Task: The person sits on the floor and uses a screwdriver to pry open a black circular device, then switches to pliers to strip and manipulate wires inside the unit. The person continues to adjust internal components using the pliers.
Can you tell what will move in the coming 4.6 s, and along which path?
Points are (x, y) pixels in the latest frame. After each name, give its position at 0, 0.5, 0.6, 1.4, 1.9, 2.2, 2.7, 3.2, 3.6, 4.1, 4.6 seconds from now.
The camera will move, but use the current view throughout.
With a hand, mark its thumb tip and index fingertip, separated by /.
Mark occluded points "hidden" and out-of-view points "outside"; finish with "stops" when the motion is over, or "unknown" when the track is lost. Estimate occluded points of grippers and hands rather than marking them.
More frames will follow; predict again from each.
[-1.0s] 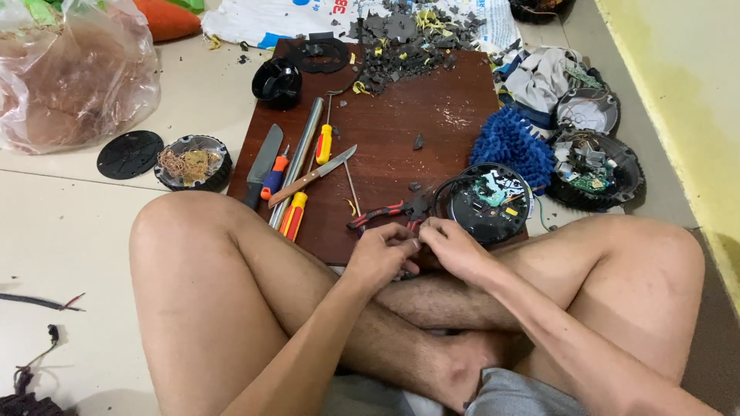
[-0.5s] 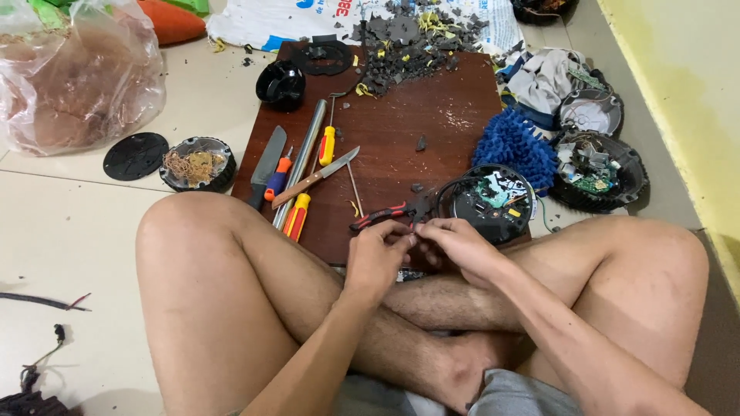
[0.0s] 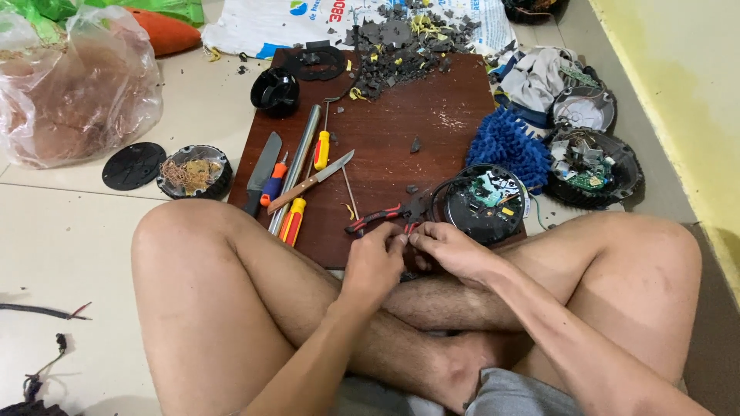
red and black pliers: (402, 216) (402, 216) (402, 216) (402, 216) (402, 216) (402, 216) (402, 216) (402, 216) (402, 216) (387, 200) (341, 182)
small piece of copper wire: (408, 238) (411, 237) (414, 235) (412, 236) (408, 236) (408, 236) (281, 167) hidden hidden hidden hidden
left hand: (401, 238)/(404, 236) (409, 239)/(408, 239) (413, 240)/(409, 232) (415, 238)/(406, 240) (400, 233)/(410, 241) (405, 231)/(406, 236) (277, 161)/(268, 159) (300, 171)/(289, 175) (392, 258)/(377, 223) (354, 207)/(350, 204) (322, 220)/(313, 214)
right hand: (408, 237)/(410, 249) (416, 239)/(411, 249) (414, 239)/(410, 250) (416, 242)/(408, 249) (414, 233)/(413, 238) (412, 234)/(409, 237) (412, 224)/(408, 227) (429, 219)/(425, 221) (455, 203)/(454, 203) (457, 203)/(456, 203) (411, 197)/(406, 189)

